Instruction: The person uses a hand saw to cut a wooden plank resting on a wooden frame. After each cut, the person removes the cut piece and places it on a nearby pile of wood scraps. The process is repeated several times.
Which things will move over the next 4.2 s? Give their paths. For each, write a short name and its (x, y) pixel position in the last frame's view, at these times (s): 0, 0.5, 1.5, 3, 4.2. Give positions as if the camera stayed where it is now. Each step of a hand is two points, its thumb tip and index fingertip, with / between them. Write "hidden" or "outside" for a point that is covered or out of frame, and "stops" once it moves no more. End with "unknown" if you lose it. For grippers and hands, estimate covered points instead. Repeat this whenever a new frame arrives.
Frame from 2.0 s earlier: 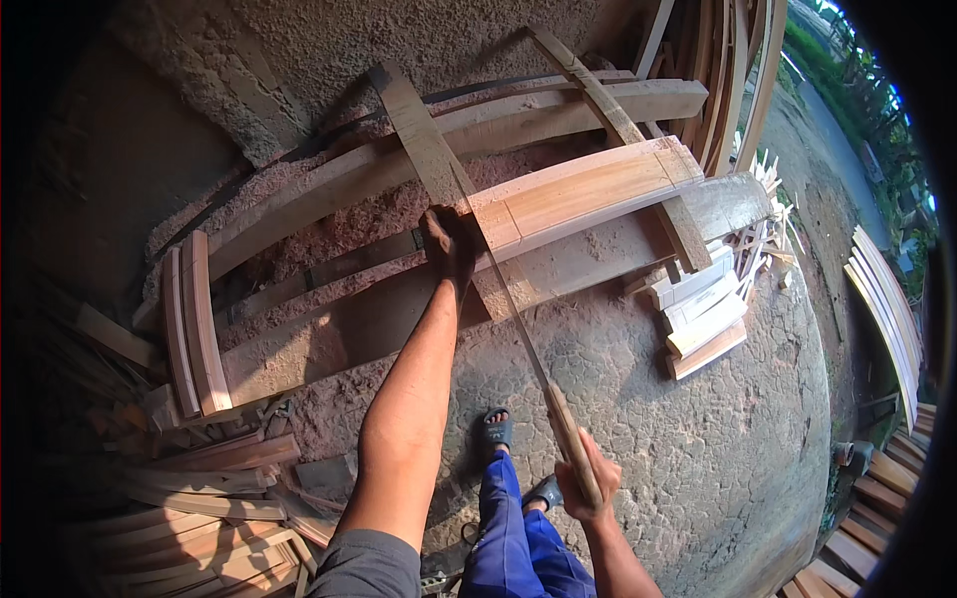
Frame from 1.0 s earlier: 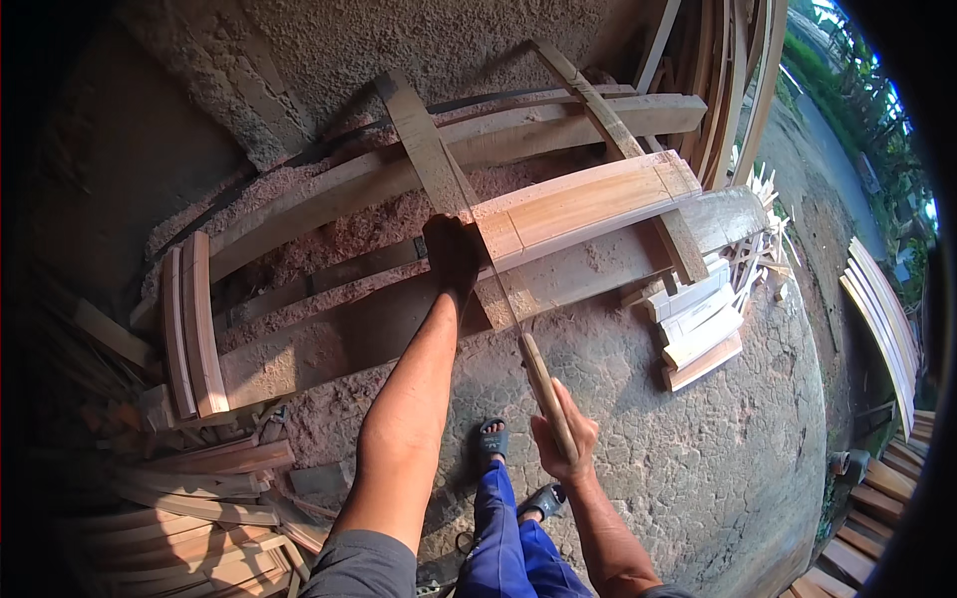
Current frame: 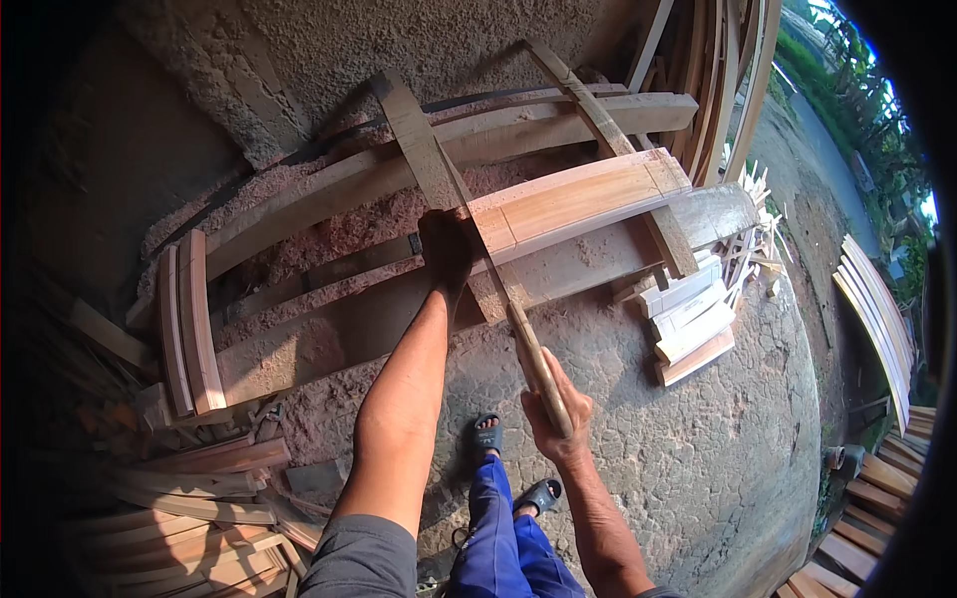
hand saw: (502, 292) (513, 319) (551, 414) (672, 532) (641, 518)
curved wooden plank: (574, 203) (570, 204) (569, 212) (565, 437) (688, 314)
left hand: (459, 215)/(455, 217) (454, 213)/(449, 216) (453, 220)/(451, 221) (596, 474)/(583, 473) (455, 464)/(440, 456)
right hand: (541, 409)/(557, 371) (548, 435)/(565, 400) (573, 522)/(598, 492) (652, 566)/(662, 559) (650, 526)/(651, 519)

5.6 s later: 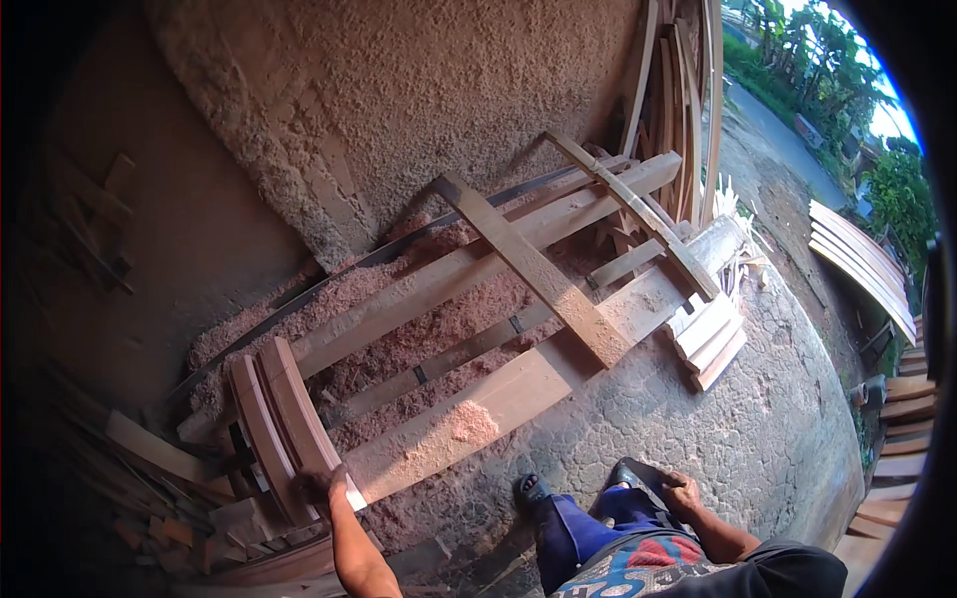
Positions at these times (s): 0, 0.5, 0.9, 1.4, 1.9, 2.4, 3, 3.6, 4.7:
hand saw: (646, 478) (650, 481) (658, 477) (701, 469) (768, 418) (766, 308) (758, 303) (756, 306) (758, 315)
curved wooden plank: (305, 423) (328, 418) (403, 415) (646, 292) (653, 276) (649, 287) (623, 288) (630, 288) (635, 286)
left hand: (342, 459)/(335, 465) (363, 446)/(347, 449) (421, 461)/(398, 440) (605, 360)/(594, 298) (621, 321)/(610, 275) (682, 253)/(677, 248) (648, 243)/(644, 248) (666, 241)/(649, 247) (666, 241)/(656, 247)
right hand: (663, 487)/(664, 473) (665, 492)/(664, 478) (668, 491)/(670, 479) (709, 485)/(711, 474) (771, 450)/(775, 442) (787, 366)/(791, 351) (782, 355)/(786, 328) (781, 357)/(785, 330) (783, 361)/(785, 338)

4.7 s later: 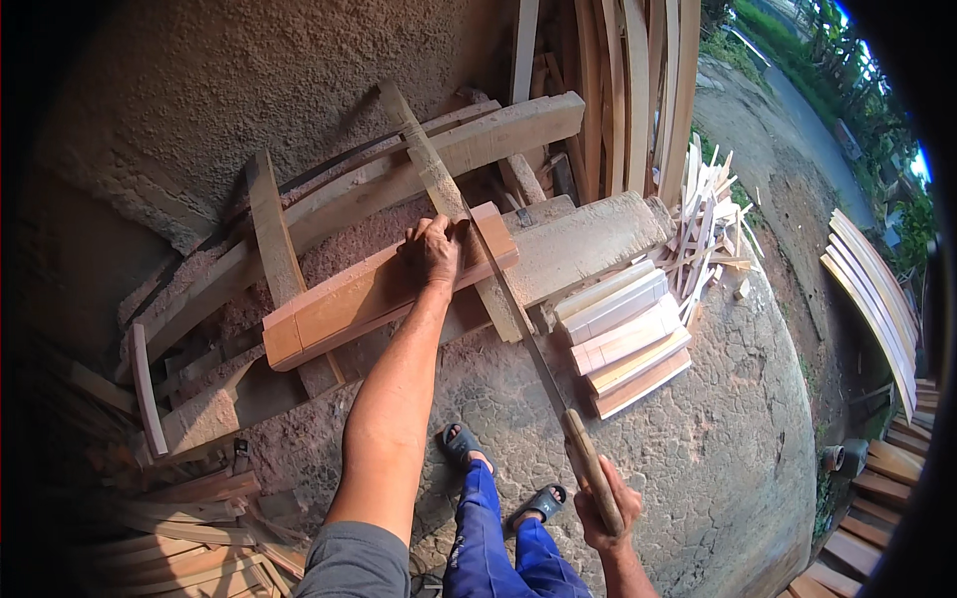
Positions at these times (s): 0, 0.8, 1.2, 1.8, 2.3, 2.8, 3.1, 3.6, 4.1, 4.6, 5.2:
hand saw: (549, 381) (545, 372) (508, 301) (555, 403) (550, 396) (551, 389) (507, 306) (526, 336) (535, 369) (546, 389) (548, 393)
left hand: (457, 223)/(445, 231) (440, 215)/(436, 232) (442, 216)/(442, 232) (447, 214)/(442, 232) (448, 215)/(446, 233) (441, 214)/(439, 232) (431, 216)/(428, 232) (441, 221)/(437, 234) (442, 221)/(441, 238) (453, 221)/(448, 236) (453, 222)/(451, 236)
right hand: (571, 479)/(594, 441) (568, 470)/(587, 433) (547, 417)/(565, 376) (575, 490)/(595, 457) (575, 492)/(593, 461) (579, 492)/(598, 459) (547, 417)/(562, 375) (556, 440)/(572, 404) (560, 466)/(577, 431) (568, 485)/(587, 453) (565, 482)/(586, 450)

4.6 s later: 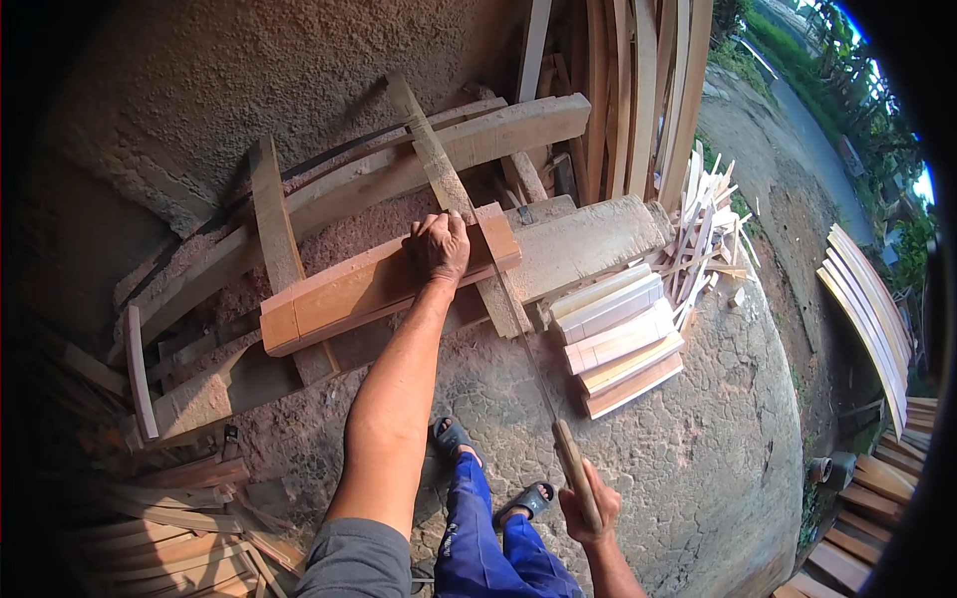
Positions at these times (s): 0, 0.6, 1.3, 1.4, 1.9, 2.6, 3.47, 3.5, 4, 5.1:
hand saw: (541, 386) (543, 390) (540, 368) (546, 399) (534, 356) (491, 354) (337, 403) (332, 409) (327, 414) (324, 398)
curved wooden plank: (389, 281) (387, 280) (388, 281) (387, 279) (382, 282) (391, 276) (377, 253) stops
left hand: (454, 213)/(449, 228) (455, 214)/(452, 228) (449, 211)/(446, 227) (452, 212)/(449, 228) (451, 209)/(449, 224) (333, 344)/(319, 279) (288, 301)/(286, 298) (284, 300)/(281, 297) (290, 294)/(290, 295) (290, 295)/(291, 296)
right hand: (560, 484)/(580, 452) (556, 480)/(579, 449) (552, 469)/(573, 437) (557, 492)/(579, 463) (554, 463)/(577, 430) (503, 506)/(545, 469) (379, 513)/(392, 477) (376, 516)/(387, 480) (368, 511)/(373, 477) (361, 493)/(366, 453)

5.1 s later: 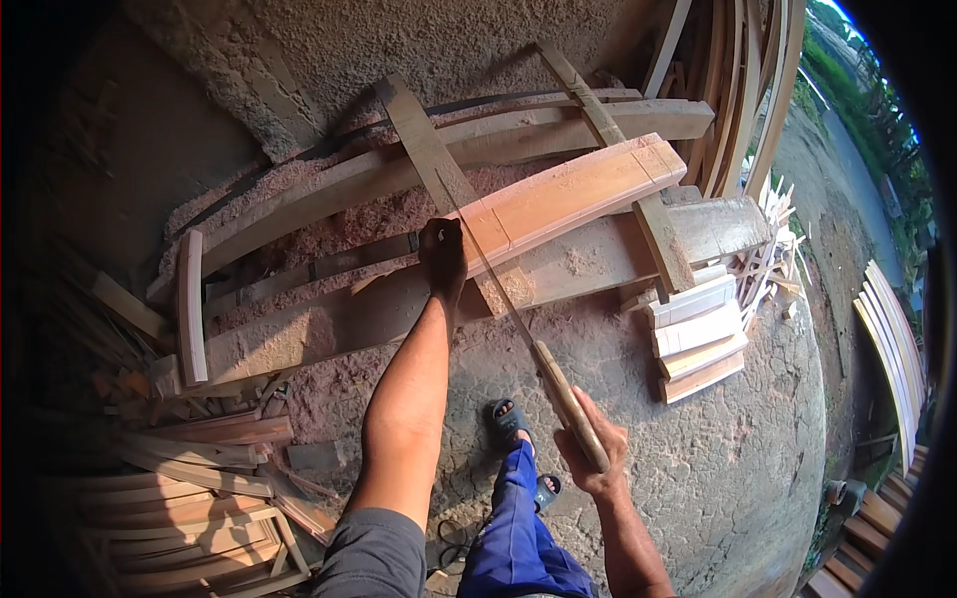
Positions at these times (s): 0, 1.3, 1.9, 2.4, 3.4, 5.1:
hand saw: (523, 326) (541, 391) (523, 324) (499, 289) (493, 260) (531, 386)
left hand: (453, 224)/(450, 226) (448, 225)/(448, 227) (455, 222)/(452, 226) (449, 225)/(446, 226) (450, 227)/(444, 228) (431, 233)/(433, 234)
right hand: (551, 435)/(571, 387) (575, 483)/(592, 446) (550, 426)/(567, 385) (534, 396)/(550, 354) (518, 367)/(531, 322) (568, 482)/(582, 450)

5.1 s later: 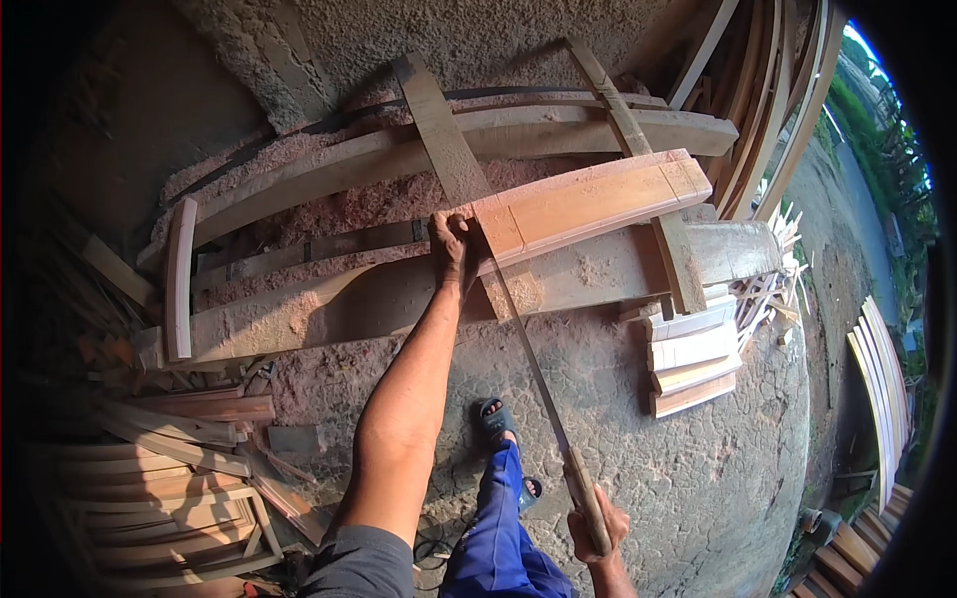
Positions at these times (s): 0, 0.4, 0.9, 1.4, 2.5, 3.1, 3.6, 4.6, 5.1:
hand saw: (544, 396) (535, 379) (541, 386) (552, 396) (540, 299) (553, 307) (784, 400) (705, 503) (674, 549)
curved wooden plank: (585, 205) (578, 202) (580, 204) (590, 208) (609, 208) (611, 211) (627, 208) (638, 459) (711, 385)
left hand: (457, 219)/(459, 220) (446, 213)/(450, 213) (453, 214)/(456, 217) (469, 213)/(466, 217) (490, 212)/(488, 209) (489, 214)/(485, 216) (557, 271)/(550, 198) (611, 487)/(610, 459) (692, 411)/(691, 374)
right hand: (568, 499)/(587, 469) (562, 493)/(579, 462) (565, 504)/(583, 473) (567, 502)/(589, 469) (557, 406)/(578, 364) (568, 425)/(599, 383) (743, 487)/(770, 472) (691, 528)/(698, 521) (663, 565)/(669, 562)

